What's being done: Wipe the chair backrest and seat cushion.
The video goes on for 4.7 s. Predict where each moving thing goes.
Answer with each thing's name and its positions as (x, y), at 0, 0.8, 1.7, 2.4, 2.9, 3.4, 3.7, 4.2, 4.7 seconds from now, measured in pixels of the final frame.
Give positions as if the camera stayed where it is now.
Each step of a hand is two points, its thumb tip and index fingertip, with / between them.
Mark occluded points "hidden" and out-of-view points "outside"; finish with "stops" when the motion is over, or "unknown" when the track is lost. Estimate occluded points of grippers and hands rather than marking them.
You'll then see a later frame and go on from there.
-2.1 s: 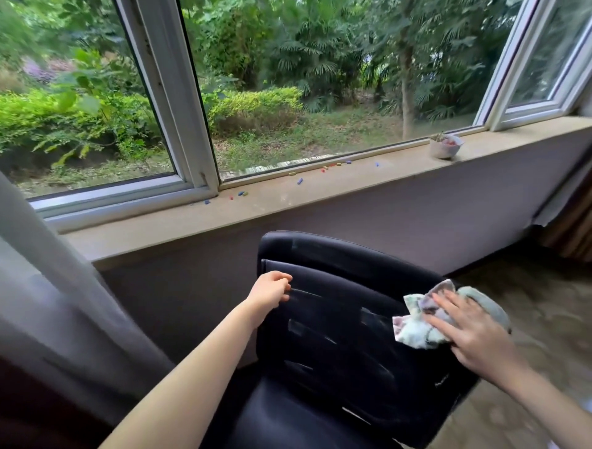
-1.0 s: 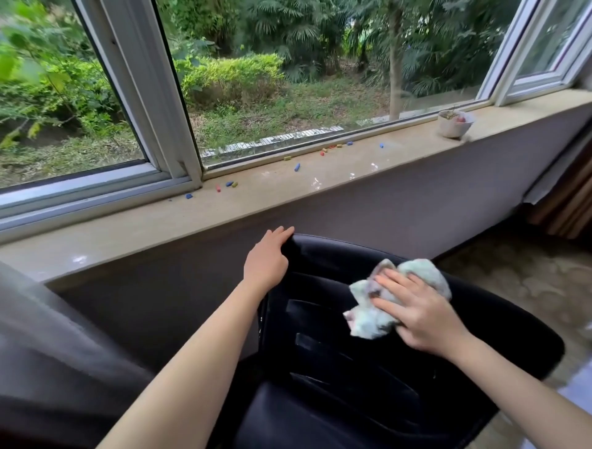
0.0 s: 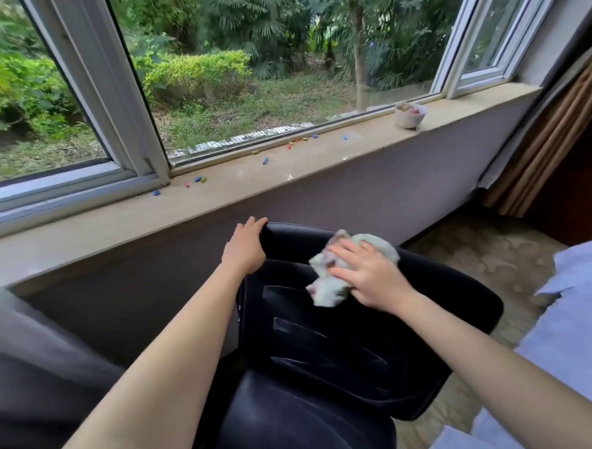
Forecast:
pale green cleaning cloth: (339, 267) (460, 332) (427, 399) (394, 379) (437, 321) (438, 356) (460, 355) (475, 317) (439, 326)
black leather swivel chair: (350, 329) (351, 342) (378, 351) (377, 344) (381, 351) (382, 351) (385, 353) (392, 360) (393, 359)
left hand: (248, 248)/(263, 215) (410, 272)/(425, 246) (412, 280)/(428, 256) (412, 281)/(427, 257) (417, 279)/(429, 256) (415, 282)/(430, 257) (415, 281)/(428, 256) (421, 284)/(431, 257) (420, 279)/(418, 247)
right hand: (356, 284)/(337, 274) (484, 340)/(462, 317) (447, 391)/(432, 396) (425, 383)/(406, 376) (458, 306)/(433, 299) (463, 353)/(440, 340) (486, 351)/(462, 337) (502, 332)/(485, 302) (437, 296)/(425, 272)

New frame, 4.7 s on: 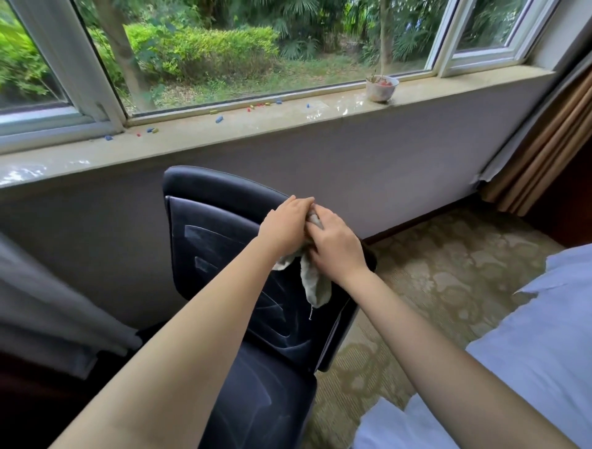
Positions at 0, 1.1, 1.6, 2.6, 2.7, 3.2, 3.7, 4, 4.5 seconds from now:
pale green cleaning cloth: (311, 268) (312, 240) (234, 207) (214, 210) (177, 214) (89, 245) (190, 211) (55, 250) (256, 230)
black leather swivel chair: (268, 294) (230, 275) (172, 263) (121, 265) (123, 266) (132, 265) (129, 264) (138, 263) (141, 262)
left hand: (301, 224)/(310, 197) (196, 238)/(199, 192) (87, 196)/(79, 173) (66, 198)/(63, 197) (70, 198)/(65, 196) (74, 197)/(69, 196) (76, 192)/(75, 191) (84, 192)/(81, 191) (97, 186)/(97, 185)
right hand: (314, 241)/(307, 219) (334, 247)/(320, 220) (236, 213)/(243, 185) (213, 225)/(233, 216) (171, 232)/(190, 225) (111, 252)/(97, 224) (192, 223)/(210, 206) (52, 268)/(47, 254) (259, 242)/(279, 226)

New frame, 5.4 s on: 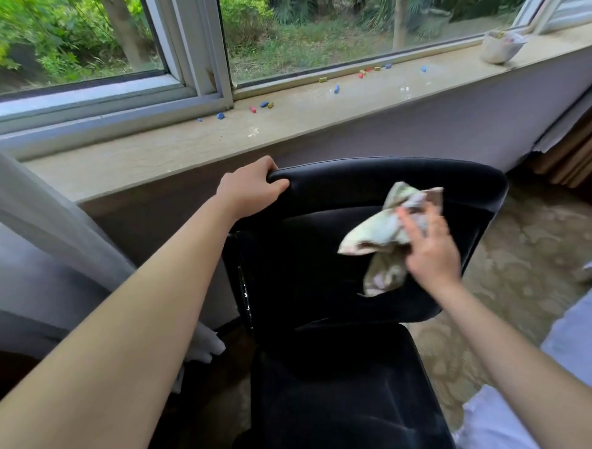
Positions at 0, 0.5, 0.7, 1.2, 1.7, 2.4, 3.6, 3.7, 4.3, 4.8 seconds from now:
pale green cleaning cloth: (388, 233) (360, 222) (276, 235) (443, 232) (323, 236) (465, 250) (436, 336) (437, 333) (452, 286) (455, 353)
black leather swivel chair: (352, 270) (356, 272) (363, 271) (360, 272) (368, 272) (389, 278) (421, 284) (420, 284) (421, 285) (417, 292)
left hand: (286, 176)/(279, 174) (291, 173)/(284, 171) (291, 174)/(284, 172) (293, 171)/(287, 168) (294, 171)/(288, 167) (323, 185)/(335, 148) (397, 202)/(412, 149) (397, 203)/(412, 149) (402, 203)/(413, 150) (404, 206)/(414, 151)
right hand: (419, 244)/(403, 207) (363, 243)/(366, 213) (285, 245)/(271, 226) (465, 248)/(458, 208) (338, 240)/(324, 232) (485, 248)/(463, 234) (464, 361)/(447, 347) (466, 349)/(448, 336) (468, 281)/(455, 279) (481, 346)/(455, 329)

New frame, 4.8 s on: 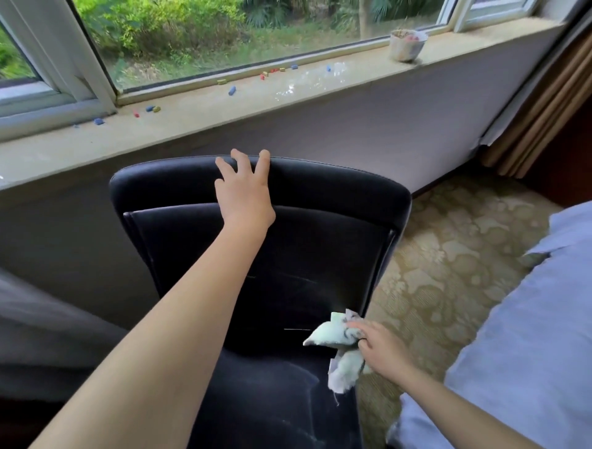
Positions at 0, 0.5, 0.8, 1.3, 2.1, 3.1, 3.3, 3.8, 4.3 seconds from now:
pale green cleaning cloth: (340, 345) (377, 317) (314, 267) (251, 256) (223, 271) (294, 255) (203, 262) (311, 265) (252, 262)
black leather swivel chair: (273, 287) (260, 278) (236, 277) (212, 274) (215, 275) (218, 277) (220, 275) stops
left hand: (260, 203)/(261, 148) (186, 201)/(186, 152) (185, 196)/(172, 152) (168, 198)/(150, 156) (167, 198)/(149, 155) (168, 198)/(151, 155) (168, 198)/(150, 156) (173, 196)/(157, 153) (175, 195)/(158, 153)
right hand: (364, 337)/(344, 322) (381, 313)/(396, 306) (292, 269)/(310, 264) (236, 277)/(246, 263) (193, 279)/(211, 276) (266, 260)/(282, 262) (174, 276)/(190, 269) (302, 280)/(305, 270) (223, 266)/(238, 273)

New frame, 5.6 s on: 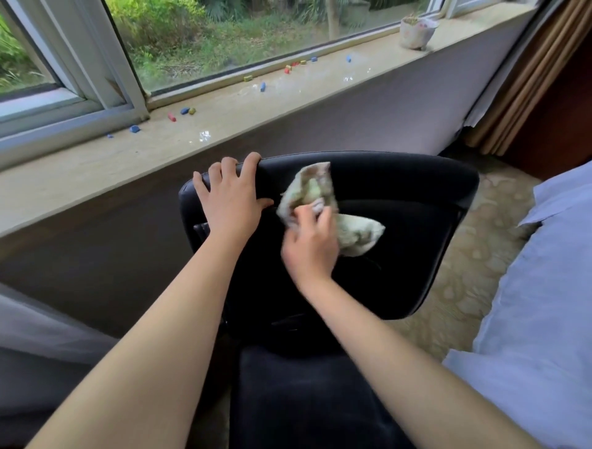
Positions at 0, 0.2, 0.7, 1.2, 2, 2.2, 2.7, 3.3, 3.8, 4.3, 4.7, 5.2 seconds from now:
pale green cleaning cloth: (322, 206) (287, 233) (477, 239) (434, 205) (469, 329) (426, 278) (432, 308) (366, 277) (475, 373) (325, 276) (416, 354) (318, 294)
black leather swivel chair: (324, 270) (324, 269) (330, 270) (345, 272) (401, 281) (403, 284) (394, 271) (394, 271) (394, 271) (394, 271) (388, 272) (386, 265)
left hand: (265, 194)/(253, 152) (266, 191)/(254, 151) (282, 188)/(268, 145) (301, 184)/(294, 143) (350, 192)/(370, 139) (375, 238)/(387, 198) outside/(296, 434) (324, 441)/(320, 424) outside/(314, 436) (297, 401)/(300, 390) (287, 297)/(289, 260) (292, 294)/(293, 252)
right hand: (294, 231)/(295, 220) (252, 258)/(257, 244) (474, 238)/(477, 239) (420, 226)/(419, 217) (464, 338)/(453, 344) (424, 286)/(417, 290) (480, 346)/(467, 339) (380, 299)/(389, 302) (465, 392)/(468, 396) (312, 293)/(303, 289) (417, 373)/(410, 359) (296, 306)/(291, 303)

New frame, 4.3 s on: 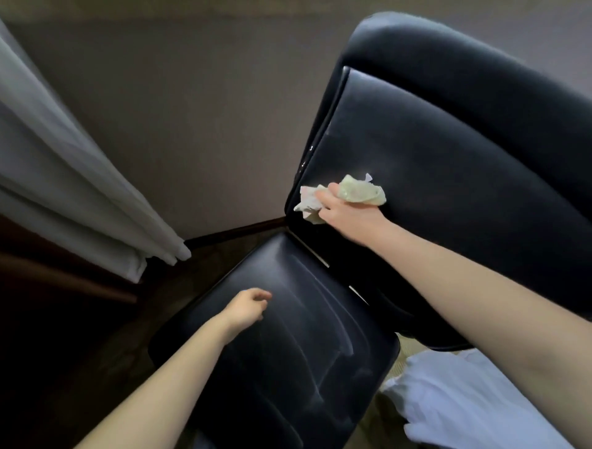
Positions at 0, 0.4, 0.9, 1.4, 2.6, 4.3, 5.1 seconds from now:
pale green cleaning cloth: (342, 194) (400, 319) (327, 217) (391, 317) (365, 243) (389, 297) (399, 368)
black leather swivel chair: (416, 227) (410, 229) (412, 221) (429, 245) (453, 273) (474, 298) (471, 306)
left hand: (264, 300)/(272, 294) (293, 199)/(311, 166) (300, 198)/(319, 159) (330, 201)/(343, 160) (353, 225)/(381, 201) (435, 227)/(441, 188) (405, 229)/(408, 209)
right hand: (320, 204)/(314, 201) (393, 335)/(391, 321) (299, 218)/(296, 215) (383, 342)/(370, 329) (360, 257)/(352, 244) (389, 324)/(390, 304) (394, 416)/(398, 399)

